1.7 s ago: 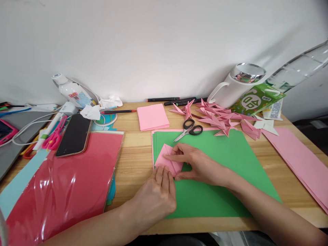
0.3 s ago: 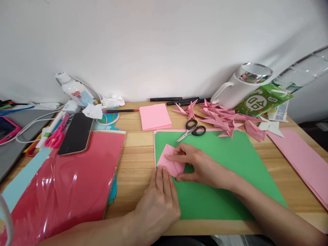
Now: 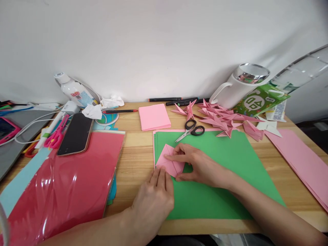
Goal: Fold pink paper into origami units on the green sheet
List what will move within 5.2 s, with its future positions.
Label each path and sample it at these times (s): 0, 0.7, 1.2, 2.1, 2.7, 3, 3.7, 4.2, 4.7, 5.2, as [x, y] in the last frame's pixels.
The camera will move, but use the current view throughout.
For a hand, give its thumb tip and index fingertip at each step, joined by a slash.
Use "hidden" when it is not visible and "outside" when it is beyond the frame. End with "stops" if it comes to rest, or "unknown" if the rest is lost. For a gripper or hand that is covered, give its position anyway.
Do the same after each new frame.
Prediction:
left hand: [161, 183]/[167, 174] [164, 182]/[167, 173] [183, 200]/[171, 180] [178, 188]/[168, 177] [171, 180]/[157, 169] [176, 189]/[163, 177] [165, 179]/[152, 176] [179, 193]/[168, 180] [178, 194]/[170, 182] [178, 196]/[173, 183]
right hand: [178, 178]/[164, 158] [178, 178]/[164, 159] [176, 170]/[165, 160] [172, 176]/[164, 157] [170, 176]/[165, 157] [169, 175]/[164, 157] [170, 175]/[165, 156] [177, 180]/[165, 156] [177, 165]/[173, 162] [177, 159]/[175, 163]

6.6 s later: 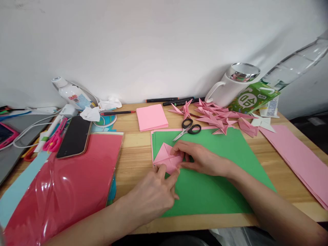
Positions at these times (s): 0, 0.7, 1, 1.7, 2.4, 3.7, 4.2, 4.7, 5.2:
folded pink paper: [168, 159] [168, 158] [169, 158] [169, 163] [172, 167] [169, 153] stops
left hand: [178, 197]/[170, 186] [178, 197]/[171, 186] [176, 193]/[172, 179] [163, 160]/[164, 144] [171, 160]/[164, 169] [159, 154]/[163, 152] [166, 164]/[169, 156] [163, 160]/[169, 157] [161, 156]/[168, 153]
right hand: [180, 165]/[173, 158] [183, 154]/[178, 154] [187, 151]/[179, 152] [172, 161]/[174, 152] [172, 149]/[180, 157] [177, 168]/[175, 171] [175, 158]/[177, 162] [175, 155]/[177, 158] [175, 155]/[177, 159]

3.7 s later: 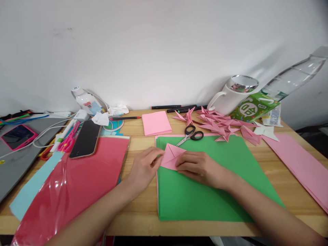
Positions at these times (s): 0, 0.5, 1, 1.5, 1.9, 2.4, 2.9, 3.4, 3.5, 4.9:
left hand: [163, 157]/[166, 156] [170, 168]/[173, 160] [167, 164]/[173, 161] [165, 160]/[171, 157] [165, 164]/[170, 157] [164, 164]/[172, 164] [158, 170]/[172, 161] [165, 165]/[173, 159] [166, 163]/[173, 162] [170, 180]/[168, 181]
right hand: [180, 172]/[178, 175] [178, 162]/[180, 166] [178, 160]/[180, 163] [178, 159]/[180, 163] [178, 159]/[180, 163] [178, 159]/[179, 163] [178, 159]/[180, 163] [178, 159]/[179, 163] [178, 159]/[179, 163] [185, 163]/[186, 166]

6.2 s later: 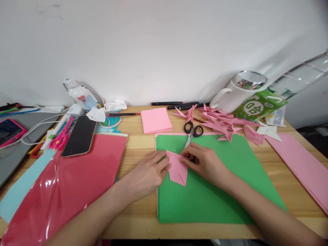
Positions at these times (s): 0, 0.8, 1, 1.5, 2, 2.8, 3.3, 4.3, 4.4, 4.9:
left hand: [166, 172]/[170, 167] [165, 157]/[165, 144] [172, 162]/[172, 168] [169, 155]/[168, 164] [166, 155]/[167, 159] [167, 160]/[167, 159] [167, 156]/[164, 159] [169, 156]/[166, 160] [171, 157]/[163, 165] [171, 179]/[171, 176]
right hand: [182, 158]/[183, 160] [179, 162]/[176, 162] [177, 163]/[175, 165] [167, 166]/[172, 154] [172, 164]/[172, 149] [175, 167]/[172, 153] [176, 168]/[171, 157] [172, 166]/[168, 154] [170, 168]/[168, 159] [175, 166]/[173, 163]

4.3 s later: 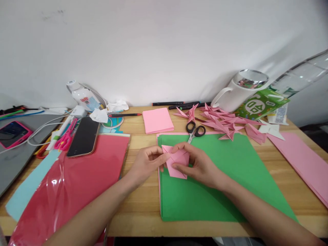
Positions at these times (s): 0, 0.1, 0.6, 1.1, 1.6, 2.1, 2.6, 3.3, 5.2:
folded pink paper: [177, 161] [175, 164] [179, 170] stops
left hand: [172, 155]/[168, 159] [173, 156]/[165, 164] [173, 178]/[173, 175] [174, 182]/[173, 174] [174, 182]/[174, 173] [173, 180]/[174, 171] [174, 182]/[175, 171] [174, 181]/[175, 169] [177, 182]/[176, 170]
right hand: [174, 165]/[171, 153] [173, 167]/[170, 158] [177, 165]/[175, 162] [182, 159]/[175, 159] [183, 168]/[173, 166] [185, 171]/[178, 172] [185, 171]/[180, 177] stops

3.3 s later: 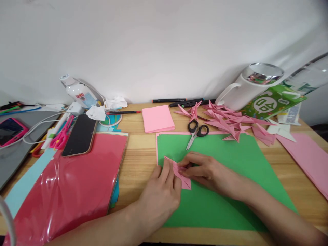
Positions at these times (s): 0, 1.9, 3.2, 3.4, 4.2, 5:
right hand: [185, 176]/[182, 183] [187, 176]/[180, 182] [187, 172]/[184, 178] [187, 172]/[183, 178] [202, 180]/[198, 184] [167, 160]/[168, 161]

